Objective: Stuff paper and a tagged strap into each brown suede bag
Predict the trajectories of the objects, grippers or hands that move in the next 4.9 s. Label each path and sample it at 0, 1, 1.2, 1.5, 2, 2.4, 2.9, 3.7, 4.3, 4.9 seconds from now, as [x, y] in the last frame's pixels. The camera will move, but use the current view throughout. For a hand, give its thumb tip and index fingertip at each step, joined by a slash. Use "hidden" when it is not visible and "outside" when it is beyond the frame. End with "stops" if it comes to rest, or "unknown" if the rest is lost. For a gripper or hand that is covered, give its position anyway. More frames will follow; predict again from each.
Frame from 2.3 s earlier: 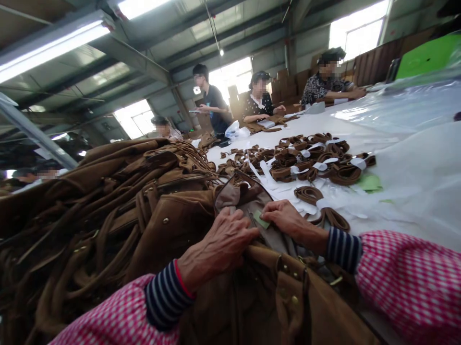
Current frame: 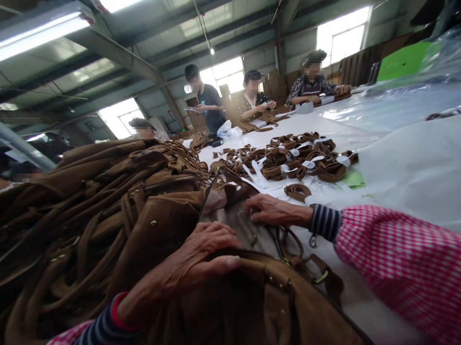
brown suede bag: [249, 287] [257, 285] [257, 272] [252, 261] [256, 272] [260, 278] [257, 270] [261, 269] [261, 265] [260, 270]
left hand: [237, 260]/[244, 257] [240, 212]/[236, 216] [239, 214]/[242, 207] [235, 212]/[239, 213] [242, 212]/[243, 215] stops
right hand: [253, 220]/[248, 220] [260, 231]/[258, 235] [253, 213]/[245, 213] [246, 213]/[242, 213] [262, 208]/[253, 210] [345, 216]/[307, 213] [346, 210]/[310, 206] [358, 186]/[359, 194] [330, 180]/[335, 185] [368, 207]/[383, 220]

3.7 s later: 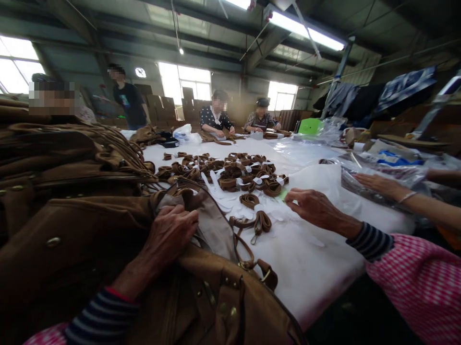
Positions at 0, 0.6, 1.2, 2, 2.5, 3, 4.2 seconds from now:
brown suede bag: [209, 287] [209, 284] [207, 289] [210, 291] [206, 294] [201, 292] [203, 298]
right hand: [290, 203]/[290, 208] [273, 197]/[276, 202] [294, 219]/[302, 228] [241, 224]/[243, 225] [279, 238]/[271, 248] [273, 247]/[260, 237] [304, 251]/[290, 248]

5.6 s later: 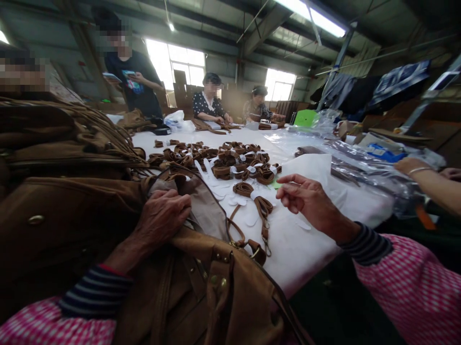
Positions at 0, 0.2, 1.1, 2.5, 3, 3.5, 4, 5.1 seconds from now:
brown suede bag: [198, 273] [197, 273] [200, 275] [196, 273] [195, 268] [195, 271] [196, 272] [169, 228]
bundled brown strap with white tag: [254, 196] [254, 196] [254, 196] [252, 195] [193, 209] [181, 217] [183, 217] hidden
left hand: [188, 206]/[184, 212] [188, 206]/[185, 212] [188, 207]/[185, 213] [182, 205]/[179, 210] [172, 209]/[175, 212] [174, 211]/[177, 214] [174, 210]/[178, 213] [180, 215]/[183, 213]
right hand: [283, 185]/[281, 183] [296, 170]/[294, 166] [268, 219]/[266, 222] [269, 238]/[268, 241] [204, 213]/[208, 217] [195, 219]/[197, 222] [197, 219]/[198, 222] [191, 218]/[184, 219]

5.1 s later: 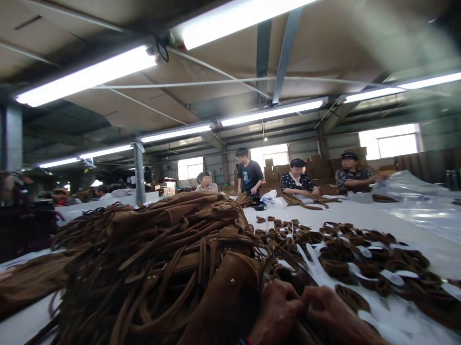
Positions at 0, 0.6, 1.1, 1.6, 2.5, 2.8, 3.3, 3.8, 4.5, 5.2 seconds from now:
brown suede bag: [292, 321] [283, 305] [297, 330] [295, 325] [300, 334] [304, 342] outside outside outside outside
left hand: [303, 308]/[304, 306] [303, 302]/[298, 284] [307, 304]/[306, 296] [307, 305]/[306, 295] [311, 310]/[305, 284] [312, 316]/[304, 283] [313, 316]/[307, 294] [314, 308]/[313, 306] [312, 313]/[311, 311] [313, 308]/[309, 309]

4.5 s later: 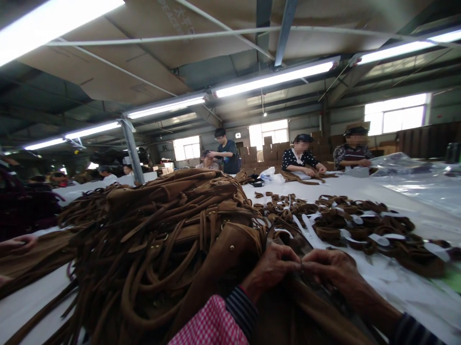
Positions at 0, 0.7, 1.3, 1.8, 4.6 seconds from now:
brown suede bag: [299, 311] [293, 314] [319, 343] outside [313, 290]
left hand: [304, 271]/[303, 269] [304, 267]/[300, 268] [304, 261]/[300, 264] [303, 263]/[301, 267] [296, 215]/[292, 220]
right hand: [301, 262]/[303, 270] [301, 262]/[306, 269] [306, 260]/[307, 262] [304, 261]/[306, 264] [307, 241]/[304, 236]

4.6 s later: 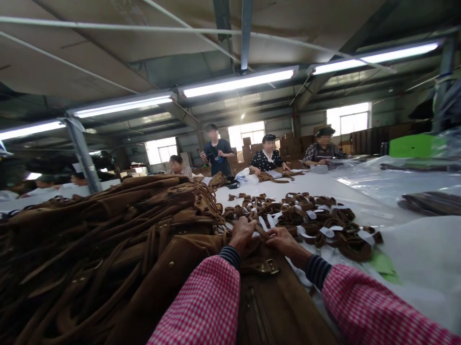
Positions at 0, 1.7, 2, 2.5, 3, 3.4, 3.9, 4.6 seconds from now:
brown suede bag: [270, 297] [273, 313] [269, 326] [273, 327] [288, 341] outside outside outside
left hand: [258, 220]/[255, 225] [250, 211]/[250, 218] [248, 214]/[248, 221] [251, 214]/[248, 222] [290, 222]/[286, 218] outside unknown
right hand: [266, 246]/[264, 241] [263, 223]/[260, 224] [273, 231]/[269, 233] [323, 305]/[320, 306] [337, 293]/[329, 296] outside outside outside

